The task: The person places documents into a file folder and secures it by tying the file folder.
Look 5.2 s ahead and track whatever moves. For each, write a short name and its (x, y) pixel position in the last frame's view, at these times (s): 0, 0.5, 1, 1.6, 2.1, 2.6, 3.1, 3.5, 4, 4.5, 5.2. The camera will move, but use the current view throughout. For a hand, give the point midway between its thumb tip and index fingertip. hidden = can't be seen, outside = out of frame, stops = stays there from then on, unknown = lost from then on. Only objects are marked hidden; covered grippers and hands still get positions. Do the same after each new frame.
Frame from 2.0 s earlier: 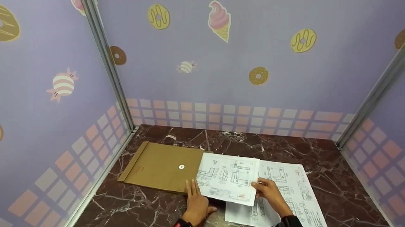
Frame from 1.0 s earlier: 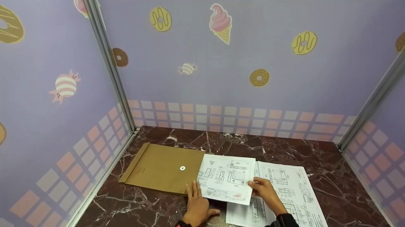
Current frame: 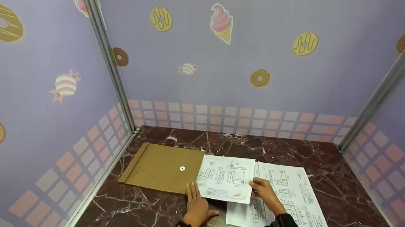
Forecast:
white technical drawing sheet: (220, 178) (217, 177) (214, 176) (212, 175) (211, 175) (208, 175) (206, 175) (204, 175) stops
right hand: (245, 179) (243, 178) (242, 178) (241, 177) (239, 177) (240, 177) (234, 177) (231, 175) (229, 173) (228, 173) (225, 173)

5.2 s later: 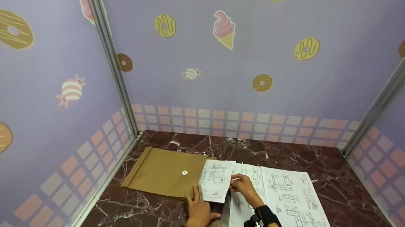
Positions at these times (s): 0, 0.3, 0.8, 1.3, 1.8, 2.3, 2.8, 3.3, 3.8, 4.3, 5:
right hand: (228, 177) (226, 177) (224, 177) (222, 176) (220, 175) (220, 171) (218, 170) (216, 169) (214, 169) (211, 172) (209, 172)

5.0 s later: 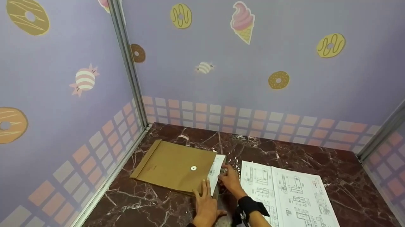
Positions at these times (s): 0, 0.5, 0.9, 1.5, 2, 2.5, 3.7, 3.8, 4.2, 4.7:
white technical drawing sheet: (213, 174) (212, 172) (212, 169) (213, 164) hidden hidden hidden hidden hidden hidden
left hand: (217, 204) (217, 206) (217, 205) (216, 206) (214, 206) (214, 204) (235, 186) (238, 187) (261, 198) (273, 203)
right hand: (218, 169) (215, 168) (213, 167) (209, 165) (209, 163) (206, 164) (252, 167) (256, 167) (314, 182) unknown

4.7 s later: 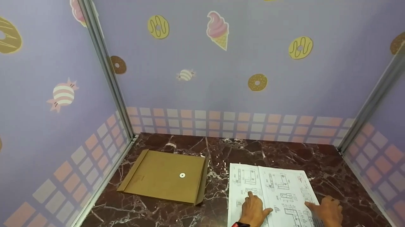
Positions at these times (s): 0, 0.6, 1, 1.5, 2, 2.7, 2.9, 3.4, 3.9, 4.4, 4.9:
white technical drawing sheet: (289, 201) (290, 199) (290, 200) (290, 200) (290, 200) (291, 199) (292, 198) (287, 190) (274, 194) (257, 188) (251, 187)
left hand: (261, 202) (267, 205) (267, 204) (267, 201) (267, 197) (272, 203) (273, 201) (262, 197) (237, 182) (220, 188) (209, 196)

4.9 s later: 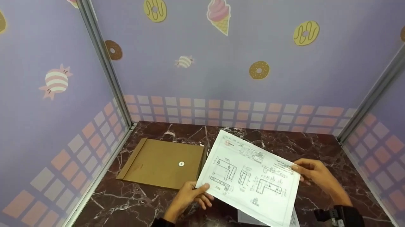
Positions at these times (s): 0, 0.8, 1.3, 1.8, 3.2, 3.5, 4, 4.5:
white technical drawing sheet: (250, 177) (246, 175) (251, 163) (249, 165) (238, 172) (233, 177) (228, 178) (227, 178)
left hand: (208, 185) (202, 189) (200, 185) (206, 189) (209, 197) (207, 203) (208, 205) (207, 201)
right hand: (289, 164) (283, 156) (288, 152) (286, 155) (272, 163) (264, 166) (257, 166) (256, 165)

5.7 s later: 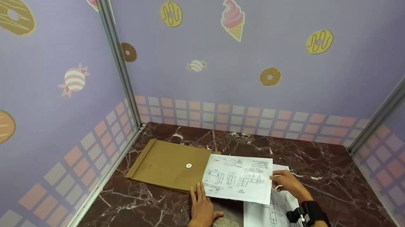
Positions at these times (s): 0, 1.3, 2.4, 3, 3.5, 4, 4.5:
left hand: (212, 203) (211, 208) (204, 204) (206, 203) (206, 203) (208, 200) (211, 197)

